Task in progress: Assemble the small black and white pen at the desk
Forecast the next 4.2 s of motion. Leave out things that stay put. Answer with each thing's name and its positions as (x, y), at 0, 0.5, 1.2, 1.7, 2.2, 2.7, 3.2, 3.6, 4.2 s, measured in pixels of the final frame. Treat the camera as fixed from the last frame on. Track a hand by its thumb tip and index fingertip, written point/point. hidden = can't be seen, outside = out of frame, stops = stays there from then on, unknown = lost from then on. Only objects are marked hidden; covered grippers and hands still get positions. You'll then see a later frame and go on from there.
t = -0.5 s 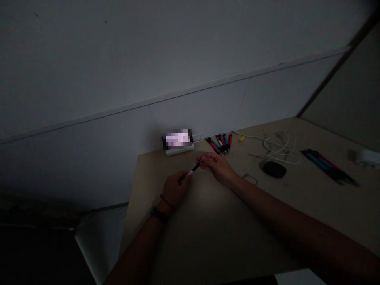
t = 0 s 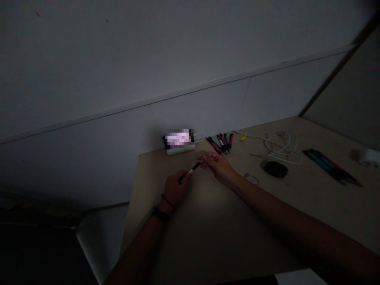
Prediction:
left hand: (192, 174)/(192, 177) (191, 174)/(191, 176) (190, 174)/(191, 172) (191, 175)/(191, 172) (192, 175)/(193, 173) (192, 175)/(193, 173) (190, 175)/(191, 172) (183, 170)/(187, 172) (186, 173)/(189, 171)
right hand: (202, 157)/(202, 159) (200, 160)/(200, 162) (199, 159)/(204, 166) (200, 159)/(202, 169) (199, 159)/(207, 174) (199, 161)/(207, 173) (199, 162)/(208, 177) (203, 159)/(205, 171) (203, 159)/(212, 170)

